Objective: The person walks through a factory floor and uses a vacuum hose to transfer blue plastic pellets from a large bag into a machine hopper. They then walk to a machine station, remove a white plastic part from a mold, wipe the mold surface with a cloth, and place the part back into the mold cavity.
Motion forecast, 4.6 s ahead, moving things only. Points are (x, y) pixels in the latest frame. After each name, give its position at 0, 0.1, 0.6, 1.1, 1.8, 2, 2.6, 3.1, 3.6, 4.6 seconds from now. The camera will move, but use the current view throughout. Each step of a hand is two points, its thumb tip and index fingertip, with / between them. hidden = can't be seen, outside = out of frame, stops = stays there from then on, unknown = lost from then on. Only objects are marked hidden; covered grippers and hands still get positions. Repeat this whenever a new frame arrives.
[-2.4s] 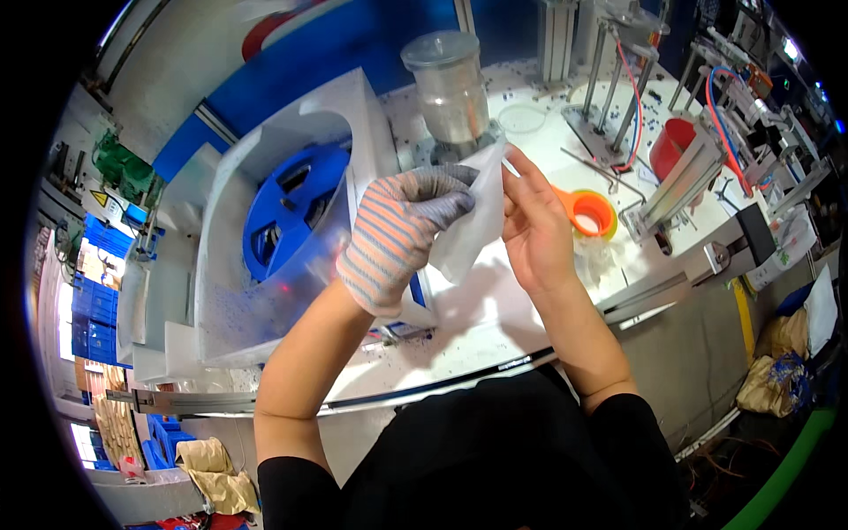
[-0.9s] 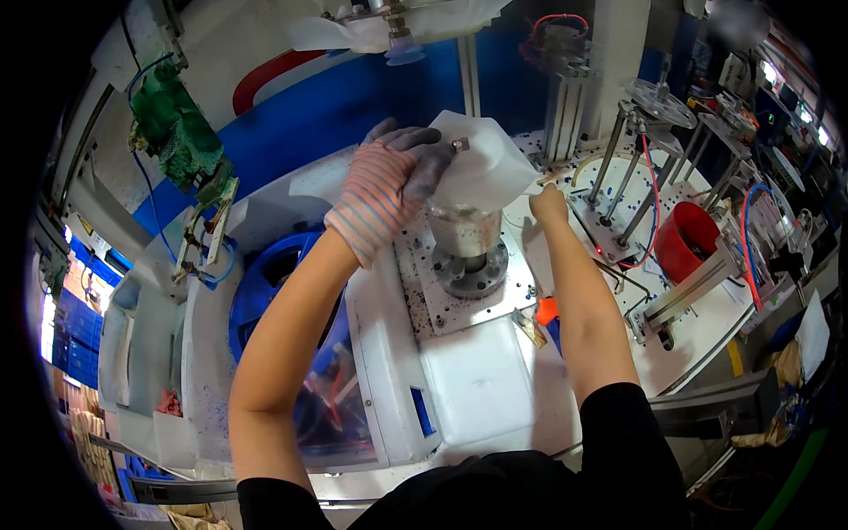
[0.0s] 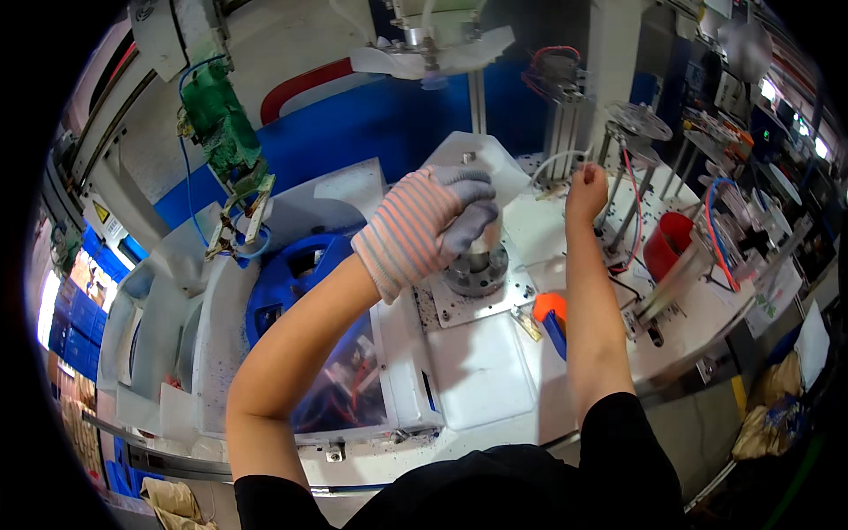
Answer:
white foam sheet: (477, 159) (477, 159) (477, 159) (477, 159) (477, 159) (477, 159) (477, 159) (450, 178) (450, 176) (463, 168)
white zip tie loop: (556, 162) (554, 172) (537, 166) (465, 119) (462, 162) (462, 165) (460, 172) (454, 178) (447, 185) (466, 184)
left hand: (487, 210)/(490, 189) (495, 208)/(481, 189) (487, 169)/(500, 172) (430, 118)/(426, 119) (431, 145)/(430, 141) (430, 143)/(431, 141) (440, 155)/(444, 144) (446, 167)/(450, 143) (445, 165)/(440, 137) (418, 157)/(416, 162)
right hand: (579, 171)/(583, 170) (587, 164)/(592, 161) (613, 206)/(605, 171) (503, 126)/(491, 118) (493, 146)/(485, 141) (493, 146)/(484, 142) (492, 150)/(484, 145) (471, 191)/(465, 157) (470, 207)/(468, 161) (523, 150)/(494, 159)

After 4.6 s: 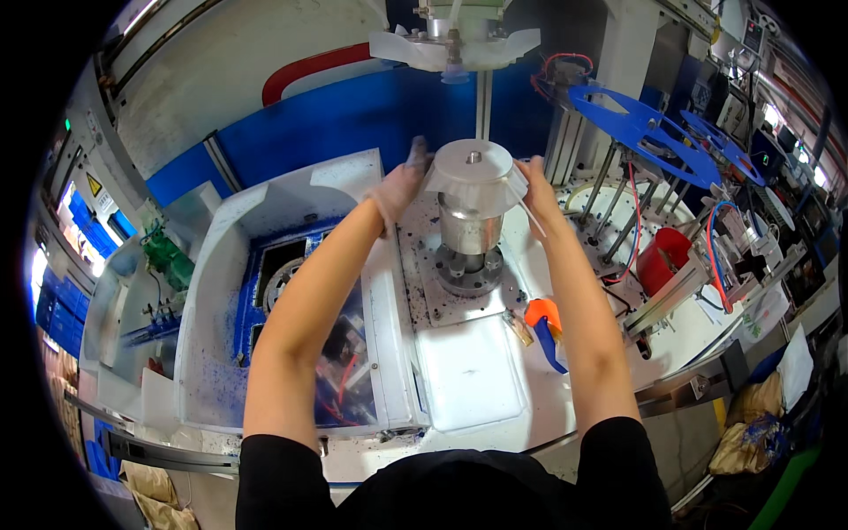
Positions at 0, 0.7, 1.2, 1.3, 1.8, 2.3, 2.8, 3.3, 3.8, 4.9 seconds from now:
orange and blue tape dispenser: (545, 327) (545, 327) (561, 331) (565, 332) (526, 387) (487, 395) (565, 303) (586, 321) stops
clear tape strip: hidden hidden hidden hidden hidden (434, 321) (444, 327) (454, 332) (448, 208) (498, 199)
left hand: (432, 151)/(428, 156) (444, 200)/(448, 190) (395, 265)/(401, 258) (401, 292)/(409, 283) (504, 352)/(515, 314) (408, 274)/(418, 275) (513, 432)/(549, 412) (442, 280)/(434, 266) (410, 157)/(414, 159) (430, 164)/(431, 162)
right hand: (536, 156)/(506, 162) (507, 199)/(507, 198) (545, 349)/(568, 335) (550, 347)/(572, 333) (536, 403)/(553, 384) (486, 437)/(519, 391) (543, 335)/(572, 317) (488, 369)/(482, 327) (460, 236)/(458, 235) (517, 202)/(520, 200)

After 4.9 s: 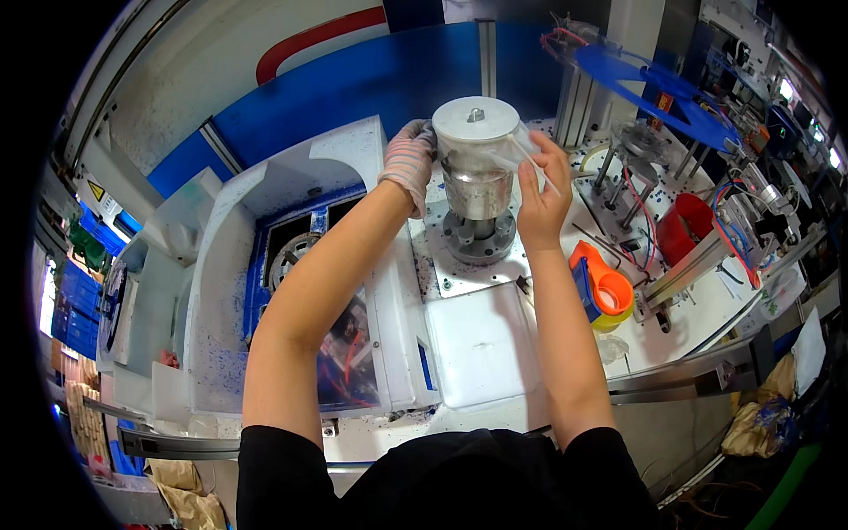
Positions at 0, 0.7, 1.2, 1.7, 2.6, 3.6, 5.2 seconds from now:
orange and blue tape dispenser: (602, 288) (602, 288) (602, 288) (592, 298) (562, 349) (597, 286) (600, 317)
clear tape strip: (504, 159) (477, 171) hidden hidden hidden hidden hidden
clear tape strip: hidden hidden hidden hidden (487, 313) (573, 409) hidden
left hand: (429, 125)/(431, 124) (434, 115)/(425, 114) (347, 141)/(325, 125) (496, 308)/(514, 249) (394, 186)/(403, 159) (580, 341)/(618, 332) unknown
right hand: (524, 161)/(527, 158) (516, 143)/(536, 140) (559, 253)/(586, 233) (583, 337)/(592, 311) (551, 390)/(586, 359) (569, 303)/(601, 294) unknown

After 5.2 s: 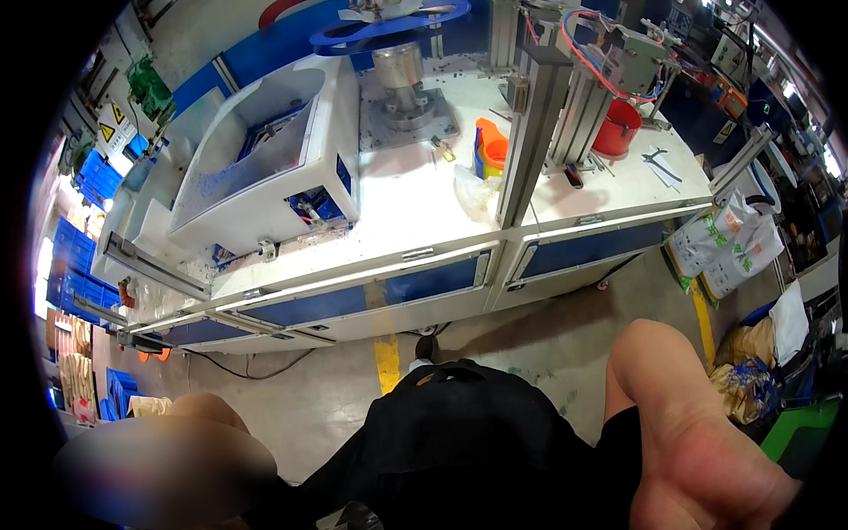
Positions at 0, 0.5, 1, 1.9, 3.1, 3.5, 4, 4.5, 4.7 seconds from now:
clear tape strip: hidden hidden (202, 350) (302, 201) (320, 264) (324, 151) (364, 30) outside (420, 12)

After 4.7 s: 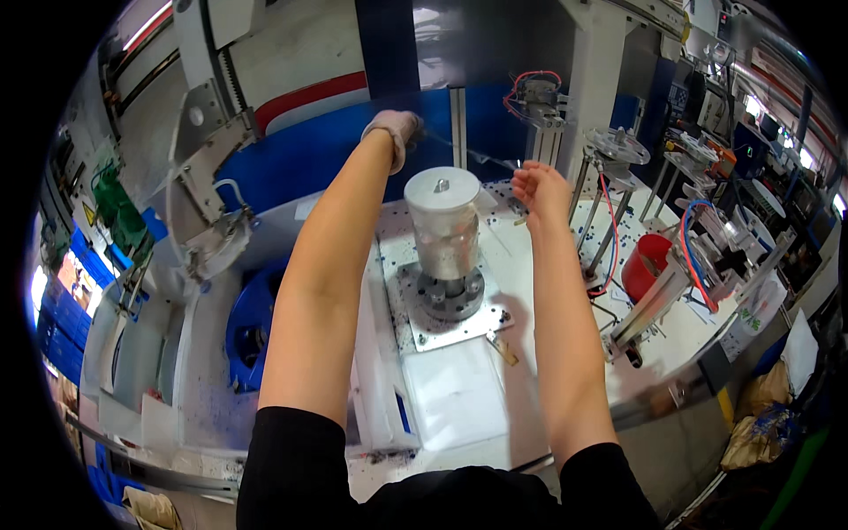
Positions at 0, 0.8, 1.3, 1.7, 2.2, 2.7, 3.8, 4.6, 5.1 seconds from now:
white zip tie loop: (454, 208) (454, 208) (454, 208) (454, 208) (458, 208) (464, 150) hidden (516, 294) hidden
clear tape strip: (470, 152) (495, 188) (465, 216) (438, 238) (445, 235) hidden hidden hidden hidden
left hand: (413, 124)/(420, 136) (407, 174)/(413, 182) (406, 189)/(412, 199) (401, 213)/(403, 225) (448, 228)/(403, 173) (449, 208)/(441, 177) (442, 214)/(426, 178) (414, 301)/(369, 213) outside/(493, 511)
right hand: (530, 172)/(527, 163) (518, 185)/(521, 193) (488, 214)/(491, 216) (466, 237)/(469, 239) (473, 196)/(466, 184) (513, 141)/(495, 142) (493, 175)/(451, 176) (461, 393)/(461, 363) (543, 422)/(544, 412)

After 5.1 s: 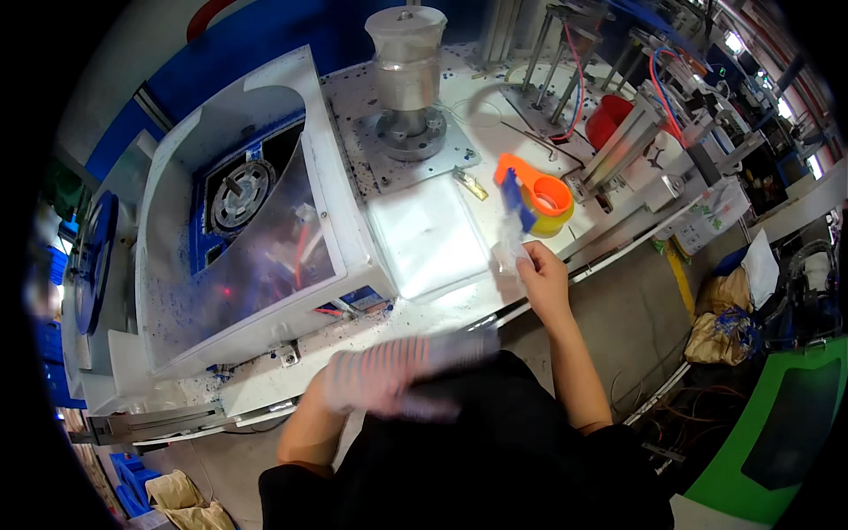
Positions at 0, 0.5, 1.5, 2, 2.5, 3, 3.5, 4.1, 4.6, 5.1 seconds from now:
crumpled translucent wrap scrap: (510, 254) (516, 260) outside outside outside outside outside hidden hidden hidden
left hand: (452, 413)/(490, 347) (513, 259)/(501, 240) outside/(371, 523) outside outside outside outside outside (166, 497)/(167, 497) (162, 493)/(166, 494)
right hand: (519, 260)/(519, 249) (532, 260)/(532, 241) (375, 526)/(349, 526) outside outside (192, 520)/(196, 513) (178, 464)/(180, 461) (166, 490)/(168, 485) (160, 465)/(163, 459) (155, 378)/(157, 368)

